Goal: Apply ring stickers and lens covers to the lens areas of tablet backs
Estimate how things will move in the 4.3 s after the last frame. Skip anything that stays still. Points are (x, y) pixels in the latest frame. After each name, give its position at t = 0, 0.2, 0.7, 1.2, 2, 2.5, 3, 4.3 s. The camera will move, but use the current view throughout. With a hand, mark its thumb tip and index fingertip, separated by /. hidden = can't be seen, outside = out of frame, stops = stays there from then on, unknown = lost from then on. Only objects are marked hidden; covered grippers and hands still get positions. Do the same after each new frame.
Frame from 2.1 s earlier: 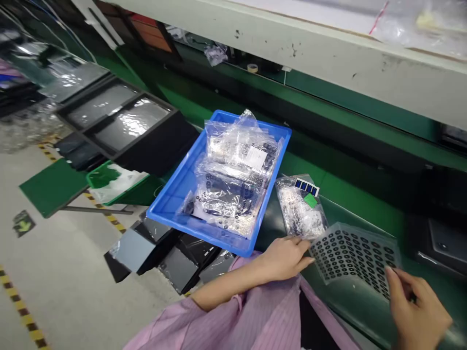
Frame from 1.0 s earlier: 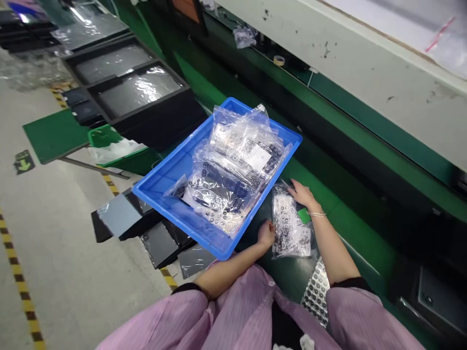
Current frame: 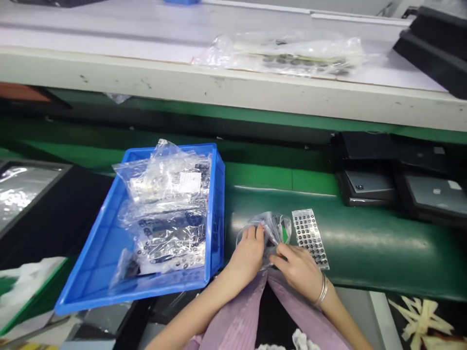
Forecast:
clear parts bag with green label: (269, 233) (277, 238) (286, 240) (288, 242) (285, 243) (262, 244) (258, 243) (287, 231)
blue plastic bin: (150, 228) (150, 228) (150, 228) (150, 228) (150, 228) (150, 228) (150, 228) (159, 227)
left hand: (256, 249)/(268, 234) (272, 262)/(285, 255) (275, 265)/(288, 274) (272, 247)/(280, 236) (274, 248)/(278, 249) (227, 232)/(235, 233) (233, 226)/(236, 227) (190, 252)/(200, 244)
right hand: (278, 258)/(275, 264) (291, 264)/(278, 261) (296, 255)/(281, 244) (306, 249)/(295, 248) (308, 252)/(293, 247) (299, 250)/(283, 243) (296, 249)/(280, 242) (311, 234)/(308, 240)

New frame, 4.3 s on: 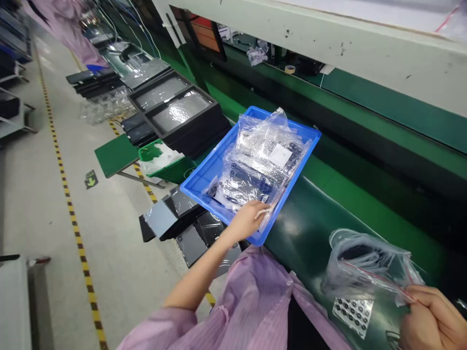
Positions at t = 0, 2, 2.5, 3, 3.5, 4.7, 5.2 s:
clear parts bag with green label: (369, 267) (317, 236) stops
blue plastic bin: (252, 175) (243, 160) stops
clear bag of dark ring sticker sheets: (244, 183) (249, 177) (249, 178) (249, 182) (236, 193) (238, 186) (228, 200)
left hand: (266, 210)/(273, 209) (241, 152)/(247, 154) (240, 154)/(246, 156) (242, 164)/(244, 163) (214, 187)/(223, 187) (204, 192)/(214, 195) (213, 193)/(227, 193)

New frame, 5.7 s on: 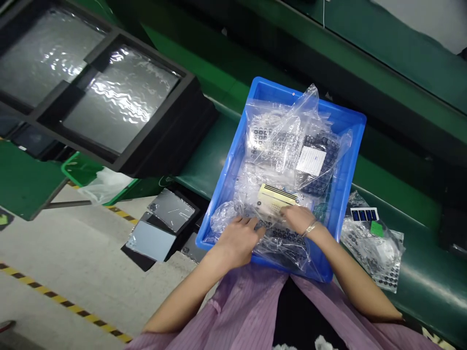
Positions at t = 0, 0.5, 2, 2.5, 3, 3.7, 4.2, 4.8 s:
clear bag of dark ring sticker sheets: (266, 238) (267, 218) (307, 252) hidden hidden hidden hidden hidden
clear bag of black parts with white label: (310, 158) (310, 158) hidden (288, 220) (281, 212) (321, 228) (321, 228) hidden
zip bag of black rings on white sheets: (270, 138) (270, 138) (270, 138) (270, 138) (270, 138) (308, 176) (288, 206) (273, 225)
left hand: (248, 243)/(260, 234) (254, 221)/(262, 223) outside (241, 206)/(250, 184) (245, 215)/(272, 204) (279, 162)/(277, 147) (271, 209)/(285, 202) (275, 234)/(272, 228)
right hand: (282, 215)/(284, 216) (278, 219)/(272, 220) unknown

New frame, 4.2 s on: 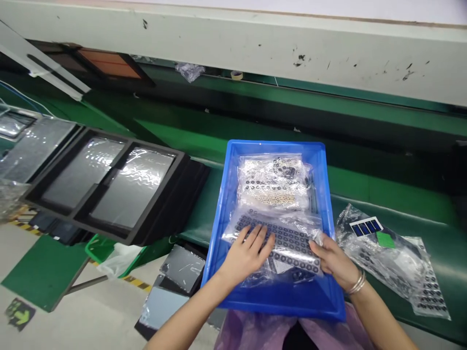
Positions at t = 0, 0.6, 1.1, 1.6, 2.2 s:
zip bag of black rings on white sheets: (276, 241) (276, 262) stops
clear bag of lens covers with pink-marked label: (271, 177) (271, 177) (258, 173) (261, 175) hidden
left hand: (262, 248)/(273, 238) (280, 271)/(277, 265) (263, 199)/(262, 193) (250, 176)/(246, 174) (238, 242)/(239, 232)

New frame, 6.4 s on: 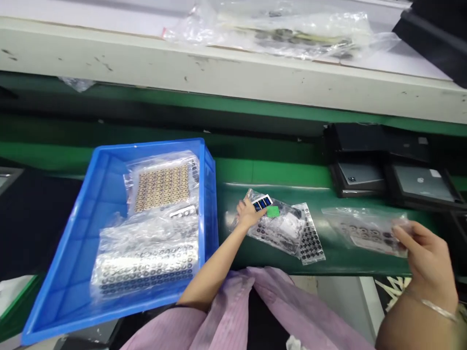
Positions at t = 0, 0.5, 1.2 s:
clear sheet of black lens covers: (308, 236) (308, 236) (319, 232)
clear parts bag with green label: (271, 222) (276, 223) (282, 225)
clear bag of lens covers with pink-marked label: (367, 231) (342, 223) (350, 232)
right hand: (388, 228)/(388, 226) (323, 212)/(326, 209) (324, 230)/(333, 237)

